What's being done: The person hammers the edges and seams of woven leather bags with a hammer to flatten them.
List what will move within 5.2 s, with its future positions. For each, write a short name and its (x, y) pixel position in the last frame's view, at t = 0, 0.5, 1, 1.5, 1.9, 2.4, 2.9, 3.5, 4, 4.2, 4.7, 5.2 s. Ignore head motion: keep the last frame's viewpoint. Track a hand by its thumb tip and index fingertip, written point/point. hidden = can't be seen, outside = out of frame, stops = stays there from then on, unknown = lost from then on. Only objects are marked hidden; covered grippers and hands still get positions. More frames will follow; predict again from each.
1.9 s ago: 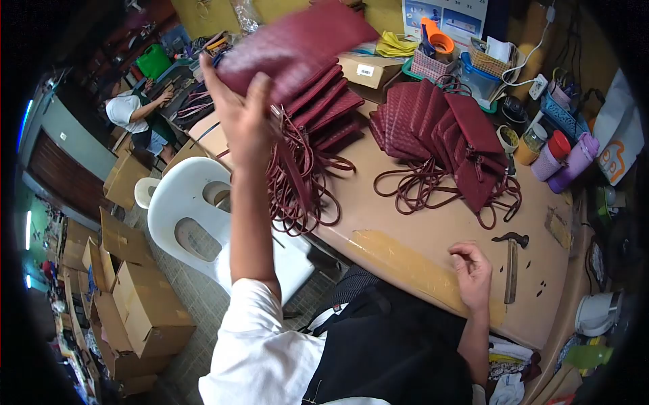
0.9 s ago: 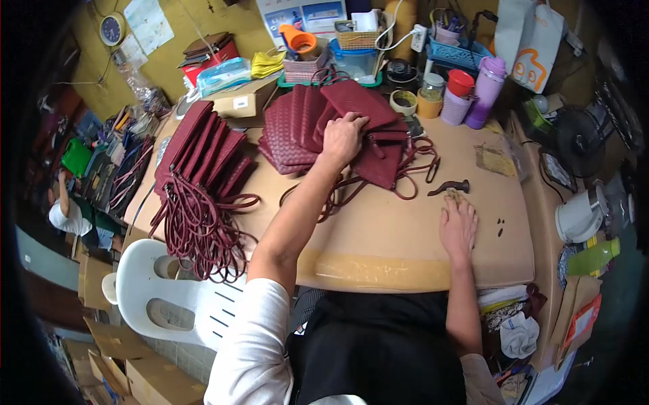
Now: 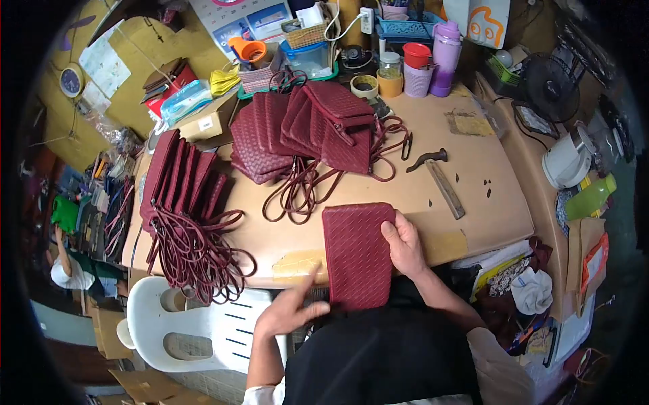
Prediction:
burgundy woven leather bag: (359, 255) (357, 266) (357, 257) (357, 256) (356, 257) (352, 254) (337, 209) (338, 206) (361, 250) (375, 250) hidden hidden
hammer with wooden handle: (440, 181) (440, 181) (443, 175) (386, 192) (385, 202) (383, 196) (419, 208) (425, 220) (439, 213) (426, 213) (395, 179) (402, 192)
left hand: (330, 301)/(321, 264) (337, 239)/(343, 237) (358, 239)/(354, 215) (344, 214)/(336, 211) (343, 213)/(335, 210) (342, 205)/(335, 201) (348, 220)/(342, 194) (349, 265)/(349, 235) (317, 206)/(317, 190) (364, 253)/(368, 227) unknown
right hand: (384, 221)/(374, 212) (368, 221)/(377, 229) (438, 179)/(448, 173) (377, 200)/(383, 185) (383, 209)/(390, 199) (384, 202)/(392, 197) (408, 220)/(420, 215) (418, 226)/(426, 217) (431, 212)/(435, 210) (422, 215)/(427, 209) (388, 190)/(400, 181) (396, 202)/(405, 195)

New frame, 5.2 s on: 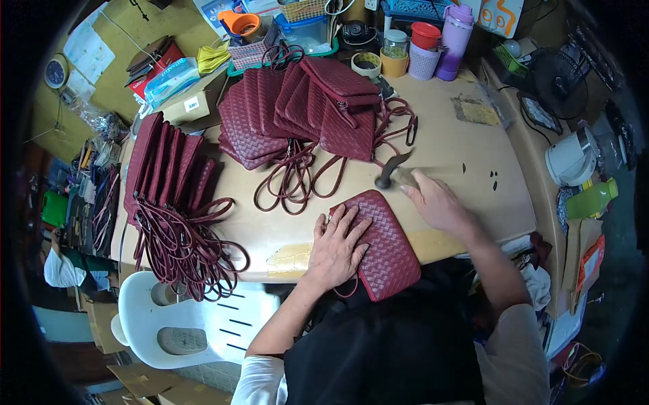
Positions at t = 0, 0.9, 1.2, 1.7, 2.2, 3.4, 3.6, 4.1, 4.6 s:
burgundy woven leather bag: hidden (376, 245) (379, 246) (369, 242) (366, 238) (379, 230) (365, 236) (377, 237) (372, 236)
hammer with wooden handle: (408, 181) (432, 176) (442, 172) stops
right hand: (403, 193)/(411, 185) (423, 183)/(427, 164) (430, 190)/(434, 166) (420, 211)/(421, 216) (411, 201)/(420, 212) (409, 191)/(413, 181) (378, 217)/(376, 196) (374, 202)/(381, 198) (366, 205)/(371, 206)

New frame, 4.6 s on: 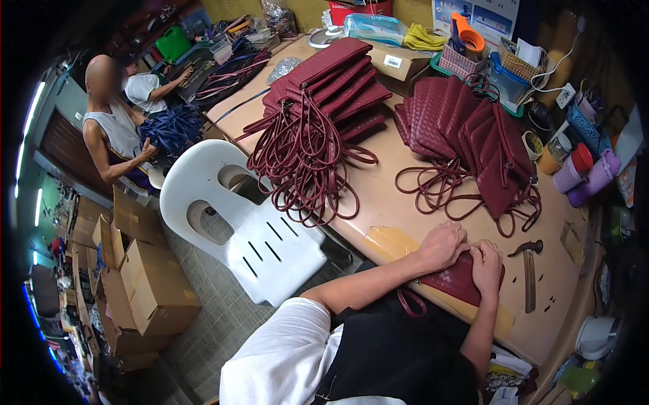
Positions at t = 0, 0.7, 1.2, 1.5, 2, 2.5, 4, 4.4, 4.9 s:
left hand: (465, 247)/(461, 241) (467, 246)/(460, 242) (460, 242)/(454, 235) (460, 234)/(454, 234) (459, 230)/(452, 234) (458, 228)/(448, 231) (461, 229)/(450, 236) (460, 229)/(456, 229) (460, 224)/(450, 232)
right hand: (473, 248)/(474, 252) (477, 245)/(479, 251) (488, 246)/(487, 248) (469, 233)/(469, 238) (470, 232)/(471, 245) (463, 234)/(465, 237) (466, 229)/(468, 245) (459, 231)/(467, 243) (466, 230)/(467, 238)

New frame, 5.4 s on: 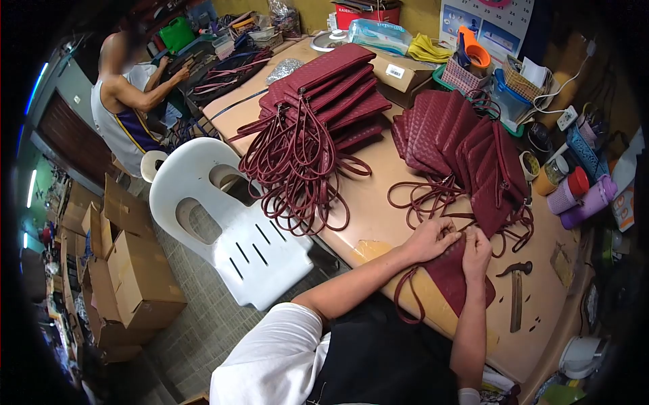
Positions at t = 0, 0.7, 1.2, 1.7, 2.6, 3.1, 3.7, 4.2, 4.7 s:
burgundy woven leather bag: (454, 273) (454, 278) (454, 277) (452, 276) (450, 276) (451, 277) (439, 266) (430, 275) (399, 201)
left hand: (458, 232)/(448, 238) (455, 248)/(451, 246) (453, 241)/(456, 233) (457, 246)/(450, 235) (446, 242)/(450, 239) (449, 240)/(451, 238) (420, 227)/(423, 225) (406, 233)/(404, 236) (377, 203)/(365, 136)
right hand: (470, 227)/(468, 237) (468, 231)/(470, 246) (465, 232)/(468, 244) (466, 234)/(464, 244) (464, 231)/(462, 242) (461, 232)/(459, 242) (476, 266)/(480, 267) (481, 274)/(474, 288) (476, 273)/(471, 280)

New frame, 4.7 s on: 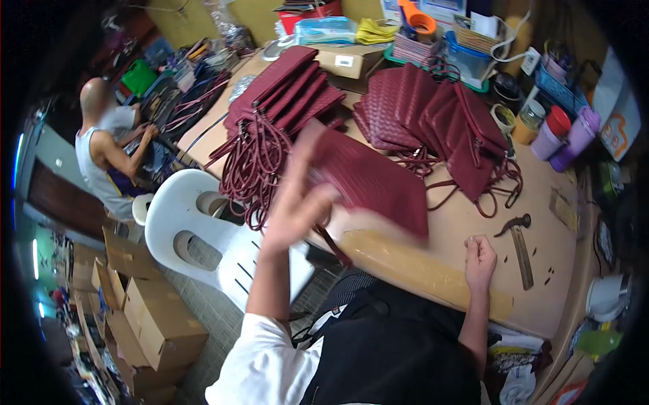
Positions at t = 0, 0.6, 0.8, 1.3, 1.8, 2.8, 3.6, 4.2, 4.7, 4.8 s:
burgundy woven leather bag: (367, 184) (273, 80) stops
burgundy woven leather bag: (481, 118) (481, 118) (481, 118) (481, 118) (479, 113) (416, 251) (451, 233) (447, 242) (434, 249) (433, 249)
left hand: (336, 191)/(310, 131) (278, 122)/(251, 93) (269, 129)/(245, 83) (501, 140)/(489, 123) (487, 138)/(485, 129) (456, 213)/(455, 198) (437, 185)/(427, 170) (422, 224)/(419, 217) (398, 260)/(401, 245) (401, 243)/(396, 214)
right hand: (471, 238)/(468, 247) (462, 242)/(463, 246) (467, 251)/(467, 251) (516, 250)/(526, 246) (516, 248)/(525, 245) (433, 284)/(446, 260) (476, 275)/(483, 264) (496, 261)/(491, 260) (472, 304)/(487, 274) (471, 301)/(489, 271)

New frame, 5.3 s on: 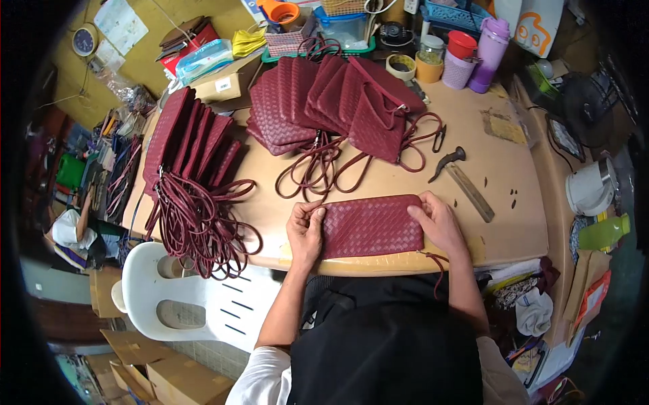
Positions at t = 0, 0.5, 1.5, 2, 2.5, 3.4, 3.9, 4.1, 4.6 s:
burgundy woven leather bag: (371, 226) (374, 232) (367, 234) (364, 235) (363, 241) (362, 262) (327, 217) (345, 218) (349, 208)
hammer with wooden handle: (464, 183) (464, 183) (442, 206) (436, 212) (438, 212) (435, 216) (434, 208) (432, 209) (442, 207)
left hand: (321, 207)/(320, 205) (342, 225)/(336, 203) (402, 260)/(406, 246) (325, 228)/(300, 208) (325, 219)/(320, 219) (340, 256)/(340, 229) (378, 261)/(372, 224) (371, 276)/(375, 233) (390, 247)/(377, 214)
right hand: (409, 211)/(412, 200) (445, 239)/(454, 214) (440, 211)/(449, 202) (429, 218)/(437, 208) (429, 213)/(437, 205) (424, 221)/(430, 203) (428, 214)/(434, 199) (427, 216)/(434, 205) (423, 212)/(430, 204)

